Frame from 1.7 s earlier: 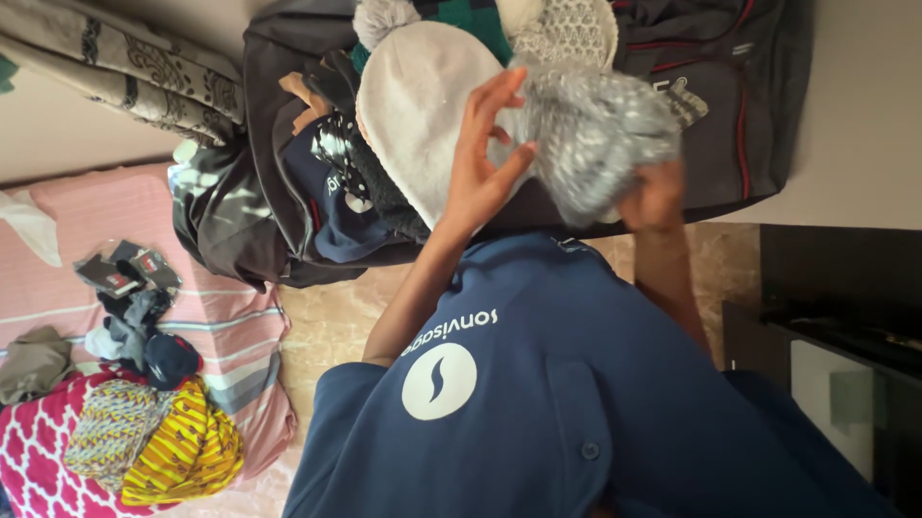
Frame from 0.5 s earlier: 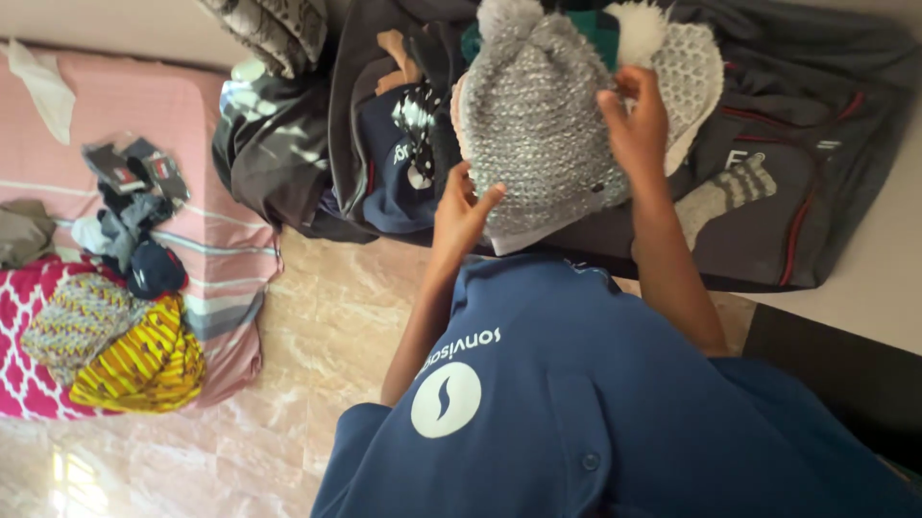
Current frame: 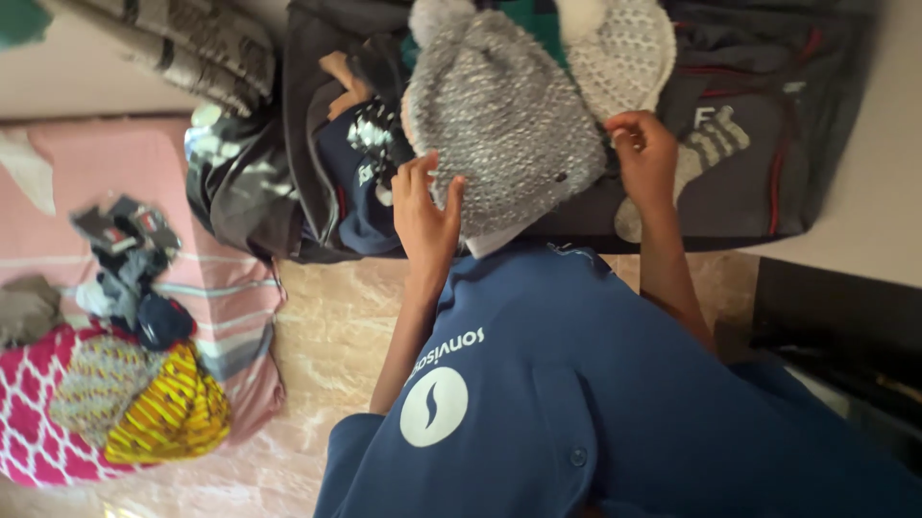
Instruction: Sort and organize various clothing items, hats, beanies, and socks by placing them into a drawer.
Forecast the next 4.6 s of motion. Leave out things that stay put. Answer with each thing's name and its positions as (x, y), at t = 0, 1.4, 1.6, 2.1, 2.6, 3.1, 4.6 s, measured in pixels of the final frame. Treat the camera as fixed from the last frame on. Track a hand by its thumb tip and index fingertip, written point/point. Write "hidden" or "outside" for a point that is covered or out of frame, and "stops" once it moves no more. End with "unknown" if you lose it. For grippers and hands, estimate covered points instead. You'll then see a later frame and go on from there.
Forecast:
grey knit pom-pom beanie: (504, 129) (476, 139) stops
white knit pom-pom beanie: (622, 55) (673, 146) (613, 164) (530, 133) (523, 122) (502, 127) (519, 139)
dark brown pom-pom beanie: hidden hidden hidden (594, 65) (594, 65) (594, 65) (744, 118)
left hand: (461, 179)/(438, 156) (574, 141)/(599, 122) (549, 146)/(556, 114) (470, 93)/(464, 66) (499, 171)/(485, 143) (445, 161)/(416, 139) (570, 188)/(583, 135)
right hand: (616, 129)/(613, 125) (682, 210)/(720, 144) (630, 220)/(659, 181) (593, 197)/(596, 161) (583, 128)/(601, 80) (569, 133)/(583, 113) (825, 100)/(834, 85)

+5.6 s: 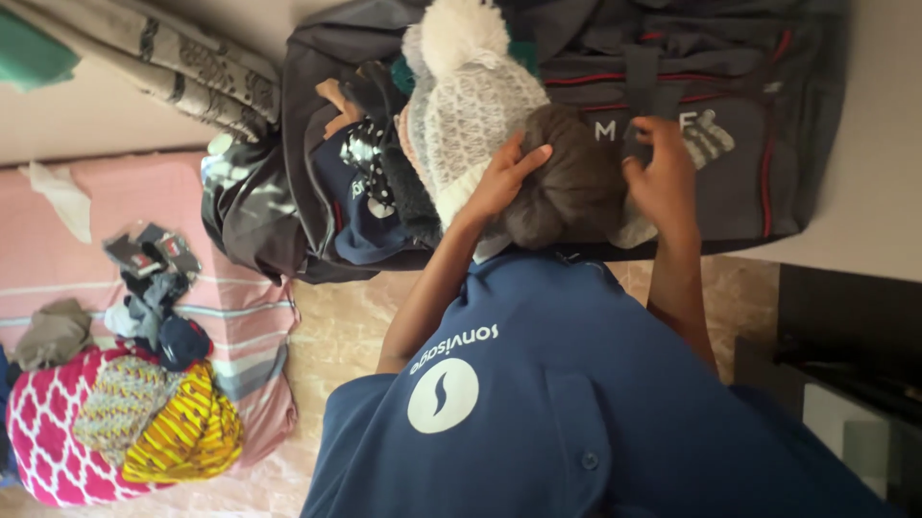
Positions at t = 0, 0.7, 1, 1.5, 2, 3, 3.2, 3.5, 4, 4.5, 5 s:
grey knit pom-pom beanie: (418, 65) (418, 65) (426, 112) (436, 129) (473, 114) (594, 115) (593, 128) (604, 210) (521, 280) (463, 332) (671, 397)
white knit pom-pom beanie: (468, 127) (468, 127) (491, 133) (464, 142) (492, 133) (563, 210) (549, 205) (538, 242) (614, 242) (556, 346) (636, 477)
dark brown pom-pom beanie: (565, 180) (598, 154) (583, 136) (540, 113) (539, 102) (590, 46) (600, 36) hidden hidden hidden hidden
stack of light grey, teal and pink beanies: (408, 137) (408, 137) (410, 130) (414, 132) (445, 122) (553, 81) (567, 83) (582, 122) (501, 297) (440, 341) (661, 379)
left hand: (548, 150)/(550, 129) (521, 147)/(510, 116) (440, 144)/(398, 124) (456, 158)/(422, 149) (496, 159)/(476, 134) (501, 171)/(520, 118) (526, 149)/(528, 101) (548, 141)/(547, 123) (542, 208)/(543, 203) (524, 269)/(536, 263) (606, 394)/(645, 371)
right hand: (626, 161)/(634, 128) (618, 172)/(640, 133) (589, 133)/(639, 89) (474, 161)/(485, 116) (554, 120)/(558, 93) (743, 124)/(725, 100) (725, 142)/(703, 120) (706, 172)/(679, 155) (670, 255)/(657, 223) (598, 396)/(636, 340) (629, 492)/(690, 478)

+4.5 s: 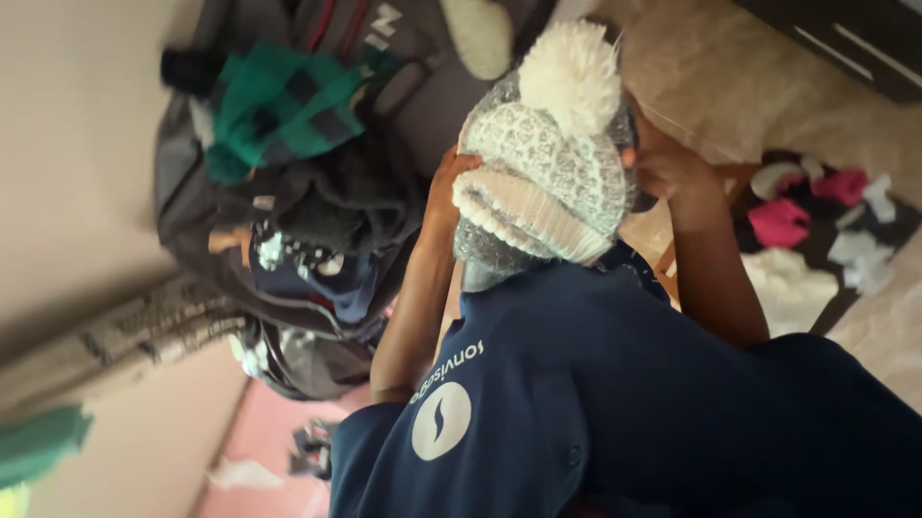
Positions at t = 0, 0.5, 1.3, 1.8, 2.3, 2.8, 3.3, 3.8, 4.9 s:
grey knit pom-pom beanie: (490, 252) (665, 86) outside outside outside outside (866, 19) outside outside
white knit pom-pom beanie: (545, 173) (702, 173) outside outside outside outside outside outside outside
stack of light grey, teal and pink beanies: (481, 276) (654, 84) outside outside outside outside hidden hidden hidden
left hand: (473, 160)/(480, 145) (629, 153)/(639, 98) (905, 75)/(916, 13) outside outside outside outside outside outside
right hand: (622, 162)/(606, 89) (750, 192)/(794, 119) outside outside outside outside outside outside outside

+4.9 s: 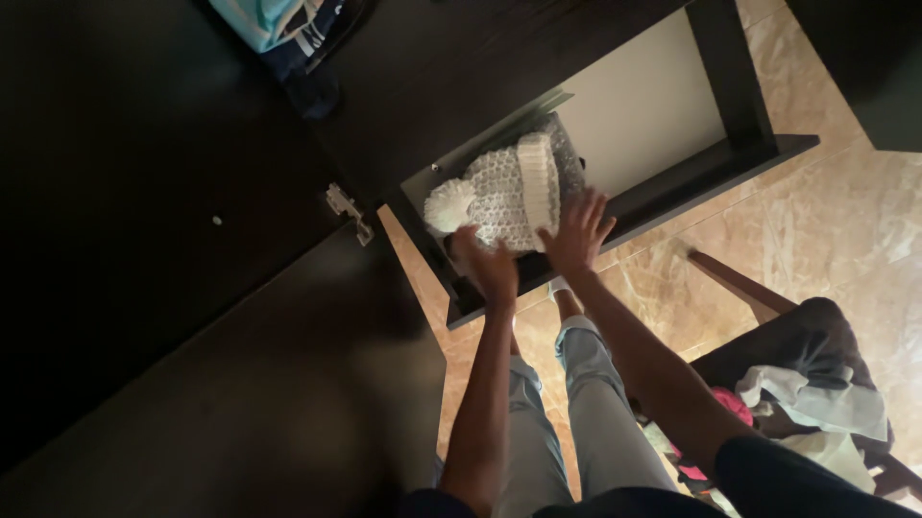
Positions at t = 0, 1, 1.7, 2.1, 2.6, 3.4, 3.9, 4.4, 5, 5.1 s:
white knit pom-pom beanie: (507, 194) (467, 192) (502, 221) stops
left hand: (500, 238)/(475, 223) (484, 215)/(434, 189) (480, 244)/(445, 221) (492, 292)/(480, 284) (537, 369)/(520, 354) outside outside outside outside outside
right hand: (538, 228)/(567, 191) (484, 224)/(497, 177) (527, 282)/(532, 248) (585, 317)/(582, 282) (585, 357)/(560, 336) outside outside outside outside outside

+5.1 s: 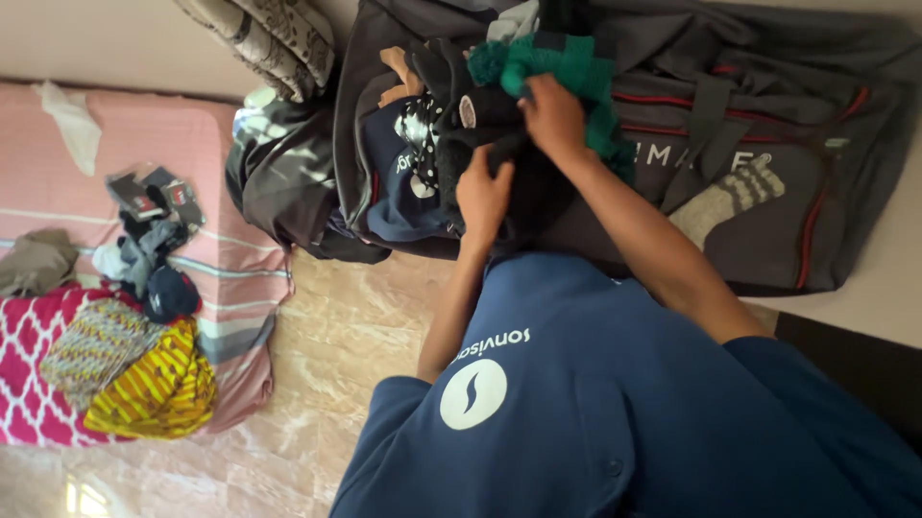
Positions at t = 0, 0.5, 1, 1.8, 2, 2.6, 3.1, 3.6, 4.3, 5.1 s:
green plaid pom-pom beanie: (573, 79) (711, 157) (716, 147) (777, 176) (810, 184) (780, 199) (750, 182) (736, 184) (724, 148) (612, 128)
black fuzzy hat: (504, 165) (526, 161) (638, 177) (675, 200) (696, 193) (658, 190) (632, 197) (634, 209) (612, 186) (553, 181)
left hand: (509, 166)/(495, 145) (495, 134)/(505, 114) (600, 141)/(623, 123) (553, 184)/(560, 164) (533, 173)/(539, 159) (562, 206)/(564, 190) (544, 167)/(539, 152) (598, 210)/(594, 199) (493, 179)/(494, 180) (365, 276)/(326, 272)
right hand: (520, 101)/(535, 73) (728, 166)/(752, 121) (726, 198)/(700, 167) (735, 219)/(747, 185) (766, 211)/(771, 184) (748, 209)/(742, 184) (722, 205)/(712, 181) (706, 214)/(704, 186) (670, 191)/(681, 160) (580, 211)/(568, 171)

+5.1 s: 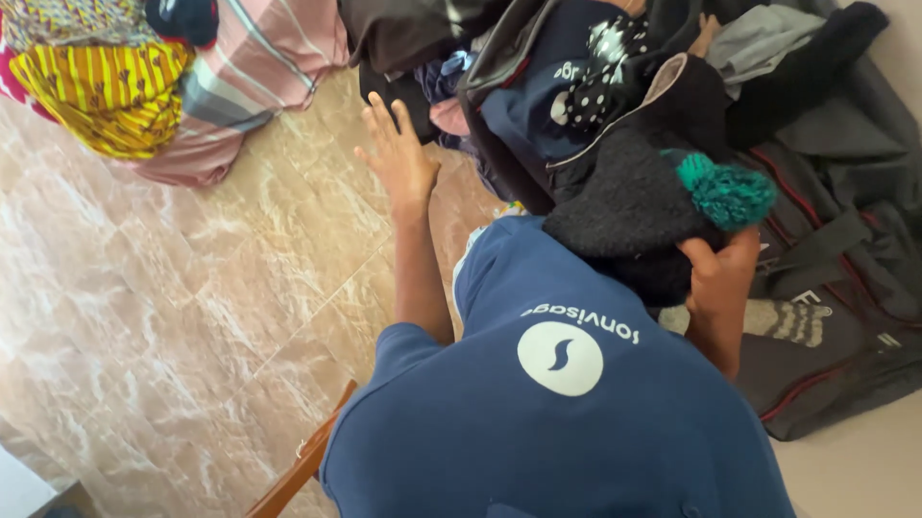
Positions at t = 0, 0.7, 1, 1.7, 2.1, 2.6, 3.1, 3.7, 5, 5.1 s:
green plaid pom-pom beanie: (720, 190) (875, 365) (835, 368) (812, 293) (787, 304) (832, 307) (852, 357) outside outside outside
black fuzzy hat: (641, 194) (767, 294) (749, 304) (766, 254) (781, 253) (787, 289) outside outside outside outside
dark cap with pale trim: (689, 101) (689, 101) (662, 132) (758, 228) (759, 261) (781, 279) (903, 309) outside hidden hidden
left hand: (433, 144)/(403, 111) (635, 171)/(655, 150) (667, 178)/(729, 151) (689, 277)/(718, 267) (710, 302)/(737, 284) (749, 293)/(808, 257) (747, 286)/(781, 257) (721, 425)/(696, 454) outside outside
right hand: (689, 238)/(713, 196) (801, 333)/(832, 325) (776, 347)/(813, 339) (756, 312)/(800, 296) (738, 332)/(781, 305) (732, 305)/(806, 306) (773, 322)/(837, 362) (639, 487)/outside outside outside

